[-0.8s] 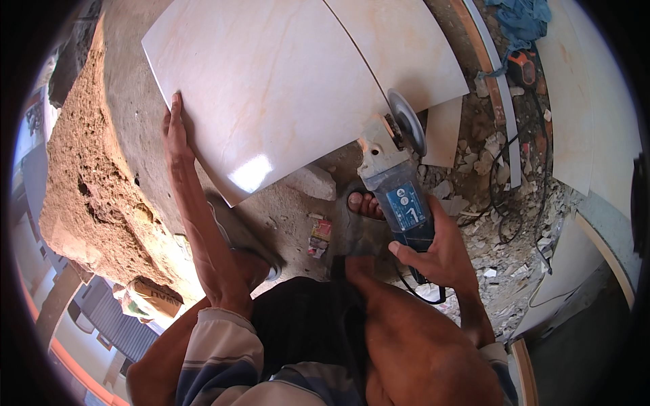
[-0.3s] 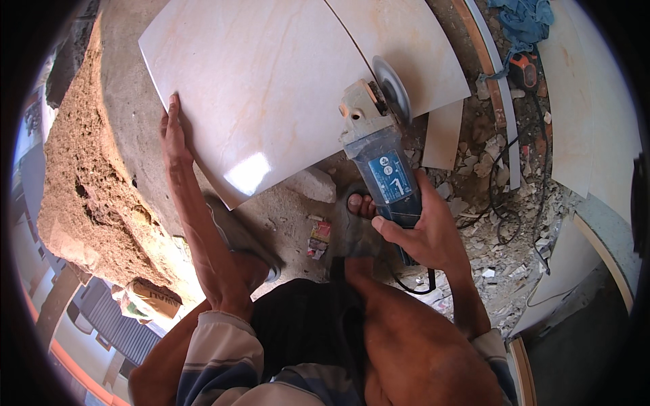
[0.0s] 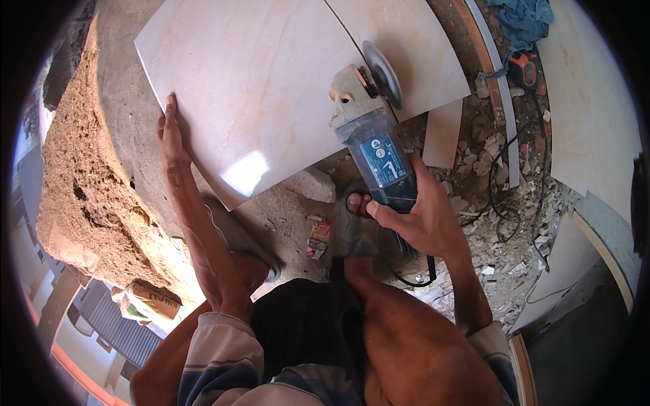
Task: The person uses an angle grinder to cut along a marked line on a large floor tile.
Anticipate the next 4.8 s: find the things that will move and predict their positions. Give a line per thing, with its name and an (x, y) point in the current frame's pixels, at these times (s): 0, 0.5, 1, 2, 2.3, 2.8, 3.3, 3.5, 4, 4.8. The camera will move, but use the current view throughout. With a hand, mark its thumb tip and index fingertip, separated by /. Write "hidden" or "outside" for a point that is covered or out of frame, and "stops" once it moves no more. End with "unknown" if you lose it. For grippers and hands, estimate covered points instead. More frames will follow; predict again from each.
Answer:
blue angle grinder: (373, 142) (378, 152) (391, 176) (387, 157) (373, 143) (375, 143) (380, 151) (378, 147) (382, 156) (385, 165)
right hand: (373, 203)/(387, 168) (379, 214)/(390, 175) (387, 233)/(398, 192) (385, 222)/(402, 178) (375, 210)/(392, 169) (372, 206)/(390, 168) (378, 213)/(393, 174) (375, 213)/(390, 173) (381, 216)/(393, 179) (384, 224)/(395, 184)

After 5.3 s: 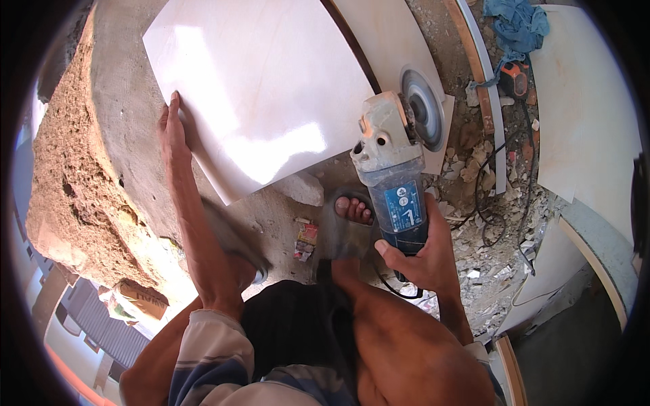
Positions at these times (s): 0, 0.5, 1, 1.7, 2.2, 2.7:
blue angle grinder: (394, 180) (444, 119) (404, 124) (505, 132) (469, 68) (268, 1)
large glossy cream floor tile: (259, 86) (257, 65) (233, 47) (226, 48) (157, 66) (86, 163)
left hand: (174, 96)/(175, 98) (183, 96)/(168, 102) (404, 157)/(412, 122) (381, 85)/(366, 75) (309, 123)/(277, 132) (91, 305)/(129, 245)
right hand: (380, 246)/(398, 197) (393, 215)/(432, 157) (365, 208)/(422, 150) (450, 180)/(488, 156) (429, 125)/(472, 99) (281, 50)/(315, 5)

